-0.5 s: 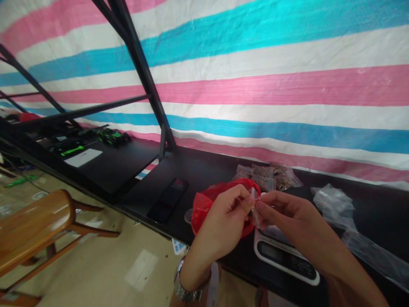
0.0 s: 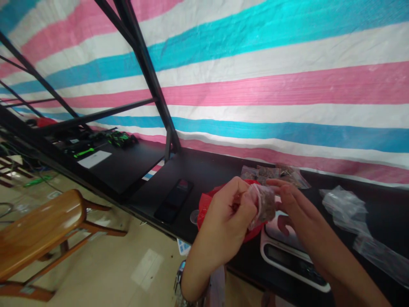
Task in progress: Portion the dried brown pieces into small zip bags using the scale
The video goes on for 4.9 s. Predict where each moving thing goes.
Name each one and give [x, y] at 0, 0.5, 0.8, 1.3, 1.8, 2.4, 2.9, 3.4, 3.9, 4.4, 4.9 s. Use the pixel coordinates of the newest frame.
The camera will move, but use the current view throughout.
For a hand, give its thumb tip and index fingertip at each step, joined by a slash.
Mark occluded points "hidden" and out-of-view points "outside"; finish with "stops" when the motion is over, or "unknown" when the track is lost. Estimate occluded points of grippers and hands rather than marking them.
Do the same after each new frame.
small clear zip bag: [263, 203] [251, 195] [247, 198] [241, 202] [241, 197] [241, 204] [237, 198] [239, 199] [301, 176] [328, 191] hidden
small clear zip bag: hidden hidden hidden [289, 181] [289, 181] [289, 181] [289, 181] [289, 181] [289, 181] [289, 181] [297, 175]
left hand: [254, 191]/[248, 209] [222, 188]/[229, 193] [227, 197]/[231, 193] [231, 195]/[242, 199] [232, 192]/[244, 191] [230, 198]/[239, 203] [232, 201]/[237, 190] [232, 203]/[240, 203] [223, 183]/[218, 174] [221, 182]/[218, 178] [235, 184]/[236, 184]
right hand: [274, 185]/[260, 189] [257, 195]/[258, 188] [252, 201]/[248, 193] [252, 197]/[244, 188] [247, 201]/[238, 195] [249, 201]/[240, 199] [247, 202]/[242, 203] [245, 203]/[236, 197] [307, 183]/[321, 171] [322, 185]/[321, 178] [308, 172]/[307, 166]

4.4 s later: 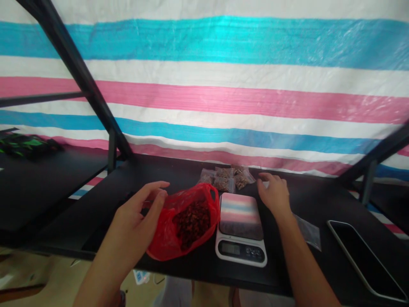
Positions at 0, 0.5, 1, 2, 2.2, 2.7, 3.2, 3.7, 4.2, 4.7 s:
small clear zip bag: [241, 179] [243, 174] [227, 208] [226, 214] [212, 206] [204, 202] [201, 209] [198, 208] [198, 205] [194, 205]
left hand: [168, 191]/[169, 187] [181, 192]/[186, 191] [232, 201]/[223, 220] [217, 211]/[210, 222] [205, 205]/[201, 218] [184, 203]/[187, 215] [179, 210]/[185, 201] [186, 208]/[196, 207] [184, 203]/[191, 210] [182, 201]/[190, 206]
right hand: [262, 180]/[262, 174] [250, 171]/[250, 165] [231, 215]/[234, 215] [223, 205]/[233, 220] [220, 201]/[228, 215] [210, 196]/[208, 198] [204, 207]/[200, 198] [206, 203]/[199, 195] [205, 204]/[202, 191] [203, 203]/[198, 204]

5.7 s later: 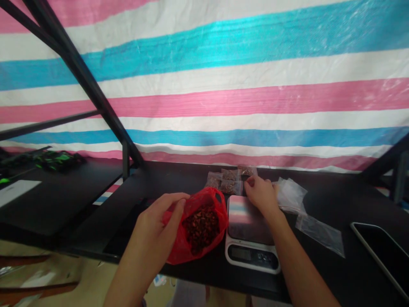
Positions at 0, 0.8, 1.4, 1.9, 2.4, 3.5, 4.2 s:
small clear zip bag: [232, 187] [218, 203] [215, 211] [208, 201] [206, 208] [201, 209] [292, 185]
left hand: [184, 199]/[190, 199] [214, 198]/[211, 210] [204, 202]/[205, 219] [185, 201]/[190, 208] [196, 213]/[204, 206] [193, 205]/[207, 201] [175, 198]/[176, 194]
right hand: [248, 181]/[247, 183] [217, 205]/[233, 197] [223, 193]/[230, 196] [214, 196]/[213, 198] [208, 206]/[207, 199] [209, 210]/[200, 208] [294, 180]/[304, 178]

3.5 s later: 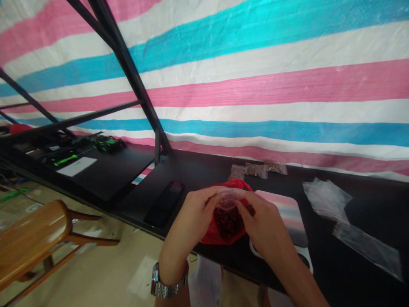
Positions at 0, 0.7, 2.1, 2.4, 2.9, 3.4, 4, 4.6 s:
small clear zip bag: [229, 199] [331, 187] [329, 194] hidden hidden hidden hidden hidden
small clear zip bag: [276, 167] [276, 167] [274, 167] [278, 166] [274, 191] [254, 200] [257, 197] [237, 191]
left hand: [224, 193]/[237, 191] [210, 184]/[207, 181] [204, 185]/[206, 184] [212, 184]/[217, 185] [269, 187]/[270, 203] [259, 194]/[255, 211] [244, 199]/[236, 212] [218, 188]/[218, 190]
right hand: [238, 201]/[227, 197] [338, 182]/[352, 181] [277, 168]/[278, 169] [281, 159]/[281, 157] [267, 204]/[273, 182] [247, 212]/[249, 186] [265, 188]/[268, 185] [245, 184]/[247, 176]

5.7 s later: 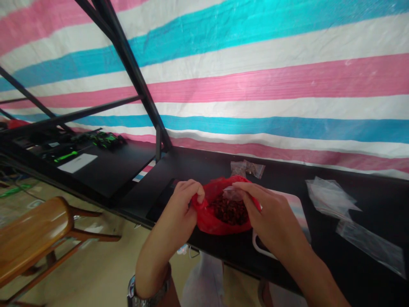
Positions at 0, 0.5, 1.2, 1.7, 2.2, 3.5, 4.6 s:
small clear zip bag: [233, 193] [231, 192] [231, 192] [328, 191] hidden hidden hidden
small clear zip bag: [256, 170] [256, 170] [256, 170] [256, 170] [256, 170] [287, 207] [243, 184]
left hand: [193, 208]/[198, 206] [193, 209]/[197, 209] [219, 194]/[222, 178] [184, 182]/[187, 176] [191, 183]/[193, 177] [293, 218]/[292, 227] [227, 175]/[233, 187]
right hand: [242, 190]/[228, 186] [240, 188]/[227, 183] [243, 186]/[233, 180] [347, 186]/[342, 183] [313, 181]/[307, 177] [298, 203]/[297, 222] [263, 183]/[253, 184]

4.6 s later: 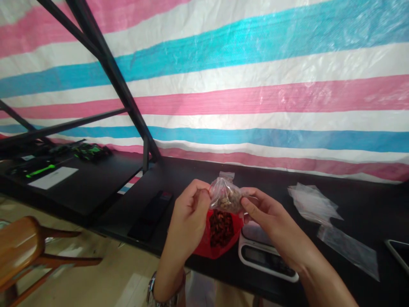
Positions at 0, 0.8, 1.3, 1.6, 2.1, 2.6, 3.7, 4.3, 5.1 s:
small clear zip bag: [226, 195] [220, 202] [217, 204] [214, 203] [218, 207] [216, 201] [215, 201] [217, 197] [307, 197]
red plastic bag of dried brown pieces: [217, 231] [210, 221] [209, 221] [208, 220] [212, 222] stops
left hand: [207, 188]/[214, 199] [181, 231]/[200, 205] [179, 215]/[191, 224] [177, 208]/[183, 220] [193, 205]/[202, 198] [200, 200]/[208, 202] [203, 201]/[210, 203] [204, 203]/[209, 205] [198, 195]/[199, 193]
right hand: [241, 195]/[235, 194] [229, 201]/[229, 193] [229, 202]/[220, 198] [226, 201]/[216, 203] [225, 198]/[214, 197] [223, 200]/[219, 187] [221, 203]/[215, 203] [223, 198]/[217, 198] [311, 200]/[306, 195]

